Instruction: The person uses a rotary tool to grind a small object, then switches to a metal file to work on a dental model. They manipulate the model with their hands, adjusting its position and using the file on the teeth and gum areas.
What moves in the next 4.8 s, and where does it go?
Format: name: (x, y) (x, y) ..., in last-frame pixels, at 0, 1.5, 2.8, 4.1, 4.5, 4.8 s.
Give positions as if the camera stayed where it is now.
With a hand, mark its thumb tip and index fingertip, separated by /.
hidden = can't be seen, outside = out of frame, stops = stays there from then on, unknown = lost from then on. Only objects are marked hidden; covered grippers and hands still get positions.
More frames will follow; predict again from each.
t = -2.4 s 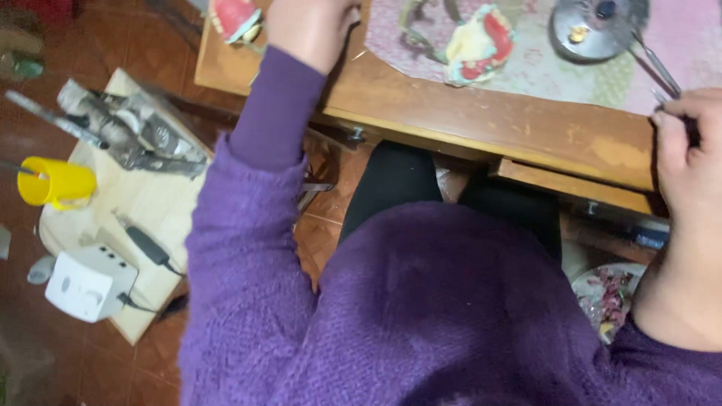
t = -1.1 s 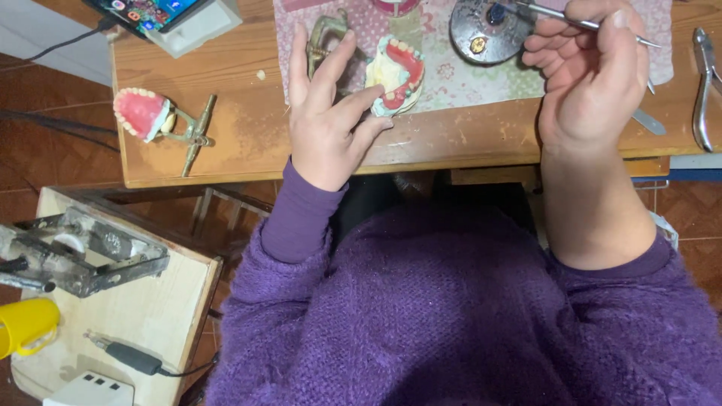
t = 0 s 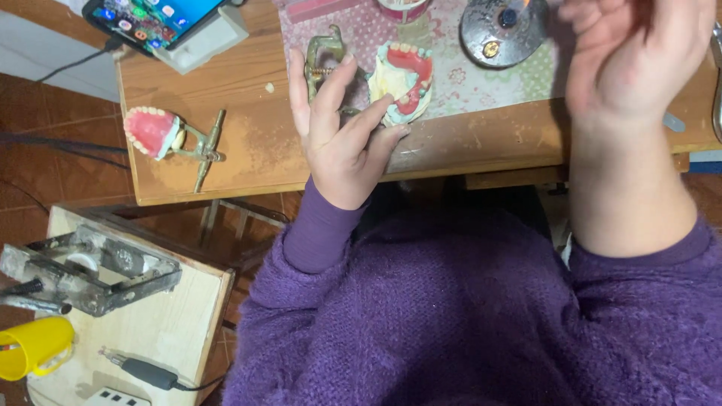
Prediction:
double-ended metal wax knife: hidden hidden (455, 139) (581, 44) (589, 45) (593, 46)

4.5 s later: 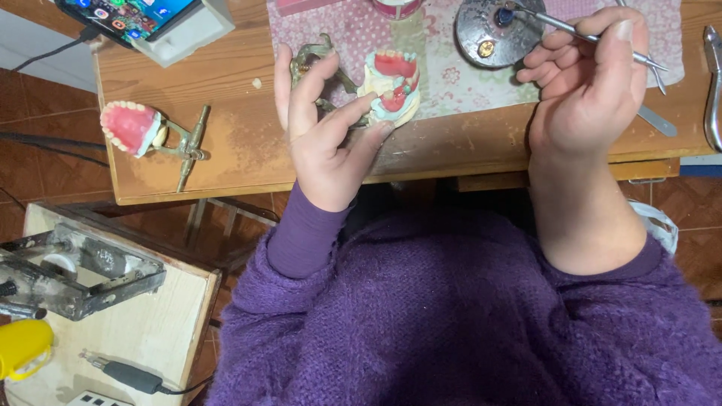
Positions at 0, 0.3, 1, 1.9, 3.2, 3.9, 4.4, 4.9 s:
double-ended metal wax knife: (587, 37) (590, 38) (456, 140) (424, 155) hidden (467, 130) (456, 141) (447, 144)
right hand: (631, 30)/(593, 27) (625, 32)/(592, 29) (447, 154)/(441, 139) (410, 185)/(404, 155) outside (469, 147)/(448, 128) (450, 156)/(436, 137) (440, 157)/(428, 141)

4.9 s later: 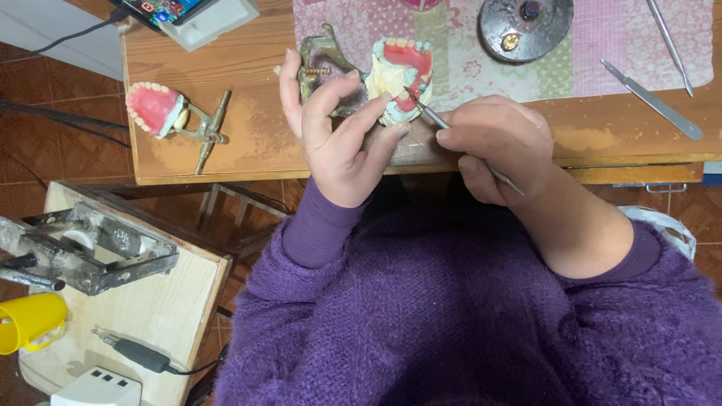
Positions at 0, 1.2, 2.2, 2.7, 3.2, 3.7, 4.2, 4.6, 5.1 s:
lower dental model on brass articulator frame: (386, 77) (384, 77) (383, 78) (383, 80) (384, 80) (385, 80) (383, 85) (380, 84) (348, 54)
double-ended metal wax knife: (463, 140) (460, 142) (469, 149) (469, 148) (470, 147) (493, 120) (679, 8) (698, 9) (580, 38)
left hand: (406, 120)/(391, 98) (405, 117)/(386, 99) (402, 116)/(383, 97) (402, 116)/(380, 97) (401, 119)/(381, 98) (401, 119)/(381, 97) (401, 122)/(378, 103) (394, 123)/(375, 103) (360, 94)/(338, 78)
right hand: (454, 153)/(443, 136) (449, 164)/(442, 141) (461, 165)/(453, 147) (461, 160)/(453, 148) (462, 159)/(453, 147) (507, 135)/(490, 118) outside (690, 33)/outside (598, 63)/(593, 55)

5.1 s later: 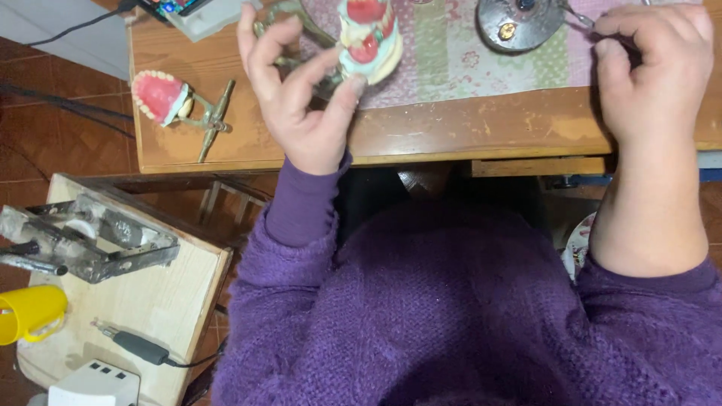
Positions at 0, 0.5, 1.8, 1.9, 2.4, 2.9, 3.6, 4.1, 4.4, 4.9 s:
lower dental model on brass articulator frame: (354, 38) (327, 24) (383, 61) (382, 62) (380, 66) (402, 70) stops
double-ended metal wax knife: (587, 21) (603, 32) stops
small artificial tooth: (272, 49) (272, 49) (272, 49) (272, 49) (272, 49) hidden hidden (405, 148) (419, 143) (417, 100)
wooden desk drawer: (575, 167) (575, 167) (567, 157) (566, 155) (571, 150) stops
left hand: (366, 73)/(345, 57) (339, 60)/(322, 44) (393, 103)/(379, 84) (393, 108)/(379, 86) (375, 119)/(351, 76) (258, 57)/(262, 45) (270, 52)/(270, 59) (415, 160)/(395, 146) (413, 148)/(393, 138) (407, 123)/(393, 71)
right hand: (605, 46)/(600, 37) (357, 186)/(348, 107) (564, 169)/(611, 157) (571, 170)/(615, 157) (535, 145)/(552, 144) (531, 92)/(540, 88) (523, 91)/(531, 92) (418, 155)/(409, 147) (427, 142)/(428, 137) (423, 107)/(425, 96)

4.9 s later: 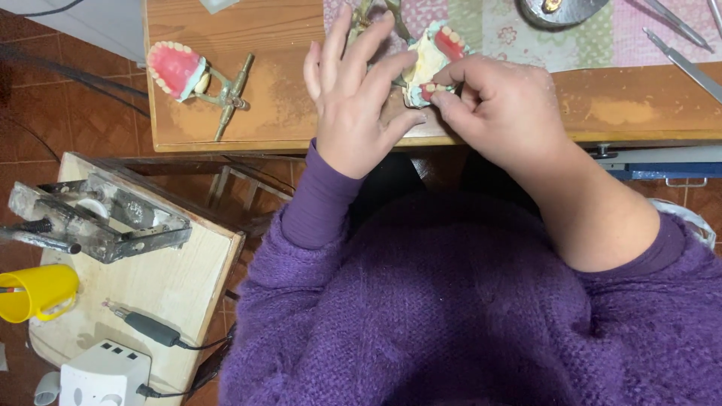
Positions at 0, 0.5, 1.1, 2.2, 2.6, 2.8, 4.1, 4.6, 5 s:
lower dental model on brass articulator frame: (424, 59) (424, 59) (424, 59) (424, 59) (424, 59) (424, 59) (415, 53) (423, 109) (477, 103)
small artificial tooth: (438, 88) (438, 85) (437, 85) (445, 84) (446, 84) (446, 83) (390, 207) stops
left hand: (426, 113)/(415, 57) (430, 112)/(417, 51) (428, 109)/(417, 46) (430, 111)/(416, 50) (435, 108)/(416, 50) (434, 109)/(416, 50) (366, 54)/(337, 13) (371, 54)/(387, 17) (251, 62)/(206, 49)
right hand: (445, 96)/(447, 85) (449, 93)/(449, 84) (448, 89)/(452, 84) (444, 96)/(449, 86) (444, 97)/(447, 87) (444, 97)/(447, 86) (509, 68)/(515, 23) (455, 75)/(431, 51) (509, 37)/(479, 63)

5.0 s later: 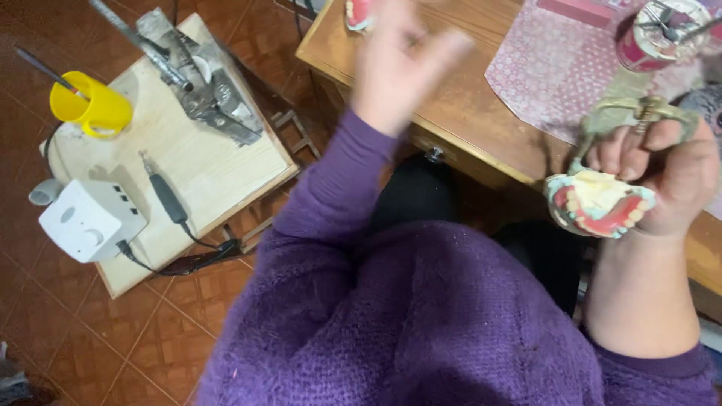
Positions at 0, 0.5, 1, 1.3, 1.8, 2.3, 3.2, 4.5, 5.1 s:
lower dental model on brass articulator frame: (605, 186) (608, 171) (598, 195) (591, 202) (575, 201) (582, 210) (591, 152) (598, 156) (597, 155)
upper dental model on brass hinge arm: (359, 14) (366, 9) (540, 39) (634, 82) (617, 93) (627, 138) (625, 83) (643, 107) (642, 109)
left hand: (464, 44)/(440, 13) (372, 31)/outside (548, 72)/outside (623, 119)/(665, 20) (602, 123)/(648, 50) (646, 155)/(711, 91) (583, 78)/(663, 39) (594, 131)/(700, 83) (564, 156)/(693, 76)
right hand: (707, 145)/(657, 152) outside/(659, 136) (701, 126)/(646, 156) (712, 129)/(626, 137) (688, 151)/(631, 134) outside/(610, 145) (597, 202)/(638, 98) (597, 195)/(640, 79) (600, 195)/(640, 79)

